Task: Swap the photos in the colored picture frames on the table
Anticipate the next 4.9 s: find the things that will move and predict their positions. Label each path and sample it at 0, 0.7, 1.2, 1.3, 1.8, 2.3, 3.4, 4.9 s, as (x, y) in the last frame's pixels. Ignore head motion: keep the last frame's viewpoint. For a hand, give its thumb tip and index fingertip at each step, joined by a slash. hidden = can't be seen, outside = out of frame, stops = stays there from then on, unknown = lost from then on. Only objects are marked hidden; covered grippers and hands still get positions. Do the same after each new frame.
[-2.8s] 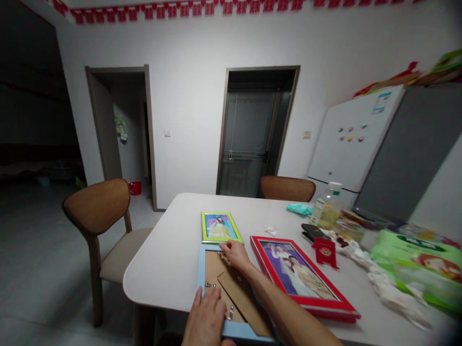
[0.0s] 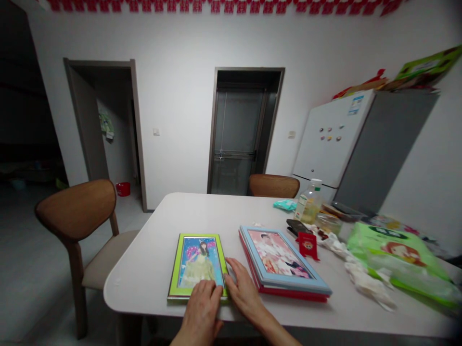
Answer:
lime green picture frame: (199, 265) (197, 253) (205, 268) (206, 270) stops
brown backing board with stand: hidden (199, 253) (204, 267) (205, 269) (206, 269) stops
left hand: (217, 322)/(222, 291) (190, 270)/(179, 248) (186, 306)/(181, 280) (187, 309)/(183, 283) (195, 311)/(199, 291) (193, 312)/(199, 284) (194, 315)/(197, 285) (198, 315)/(201, 285)
right hand: (228, 274)/(227, 259) (205, 278)/(203, 258) (216, 290)/(205, 279) (217, 292)/(206, 284) (208, 292)/(204, 291) (196, 271)/(193, 270) (226, 265)/(222, 266) (205, 251)/(201, 251)

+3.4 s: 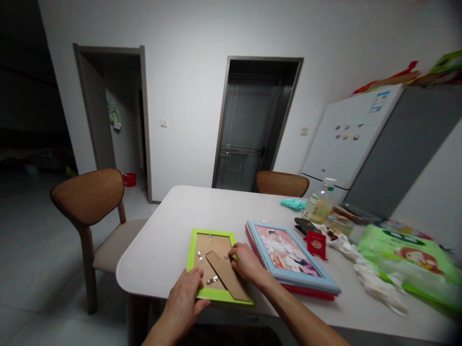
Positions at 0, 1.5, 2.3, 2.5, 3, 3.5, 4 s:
brown backing board with stand: (217, 262) (219, 261) (217, 252) (202, 250) (167, 260) (162, 262) (162, 262)
photo of woman in yellow dress with cream card back: hidden hidden hidden hidden (219, 261) (220, 255) (214, 251)
left hand: (203, 302)/(206, 274) (206, 301)/(209, 274) (205, 280)/(203, 260) (184, 257)/(185, 250) (151, 261)/(152, 253) (209, 286)/(210, 265) (220, 276)/(226, 256)
right hand: (234, 257)/(229, 258) (213, 243)/(209, 242) (219, 258)/(217, 249) (208, 253)/(207, 242) (241, 262)/(239, 246) (241, 252)/(242, 234) (232, 251)/(238, 231)

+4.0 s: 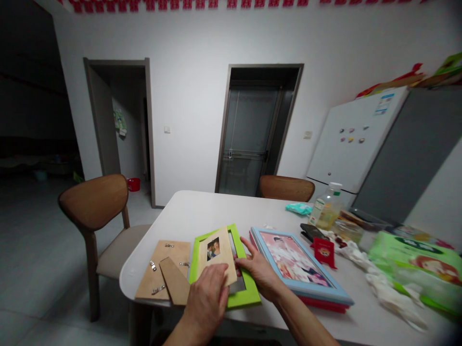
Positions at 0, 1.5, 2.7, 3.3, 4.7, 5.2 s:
photo of woman in yellow dress with cream card back: (217, 259) (194, 266) (230, 270) (224, 267) stops
left hand: (223, 284)/(228, 264) (185, 300)/(193, 277) (208, 301)/(210, 276) (205, 299)/(215, 294) unknown
right hand: (235, 259)/(241, 238) (210, 267)/(208, 250) unknown

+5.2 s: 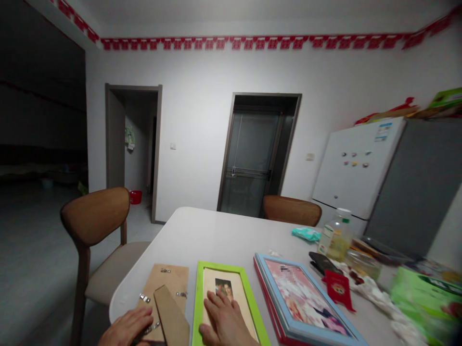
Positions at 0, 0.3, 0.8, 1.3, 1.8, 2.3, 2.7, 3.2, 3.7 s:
brown backing board with stand: (162, 303) (162, 304) (183, 289) (225, 302) (218, 303) (222, 306) (222, 306) (222, 304) (222, 310)
right hand: (205, 329)/(203, 308) outside/(173, 311) (197, 319)/(186, 302) (245, 330)/(231, 311) (233, 326)/(226, 314) (241, 302)/(236, 305) outside/(217, 341) (214, 311)/(208, 305) (210, 289)/(207, 289)

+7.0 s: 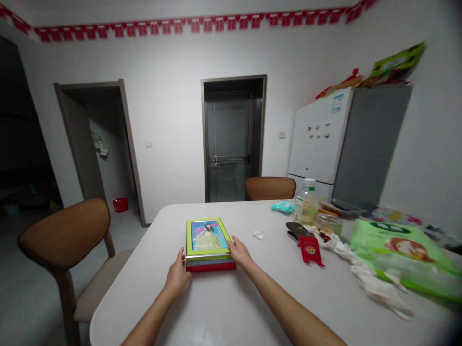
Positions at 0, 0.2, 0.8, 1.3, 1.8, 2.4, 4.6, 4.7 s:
light blue picture frame: (210, 259) (203, 238) stops
lime green picture frame: (209, 237) (206, 246) (206, 246) (206, 246) (209, 243) (207, 244) (216, 314) (215, 315)
left hand: (188, 272)/(184, 248) (183, 247)/(173, 231) (212, 229)/(204, 214) (182, 214)/(202, 243) (199, 267)/(202, 273) (207, 267)/(209, 266) (192, 329)/(188, 297) (191, 327)/(187, 295)
right hand: (230, 242)/(228, 235) (222, 232)/(225, 214) (216, 229)/(214, 213) (216, 210)/(214, 239) (212, 271)/(208, 263) (211, 268)/(206, 261) unknown

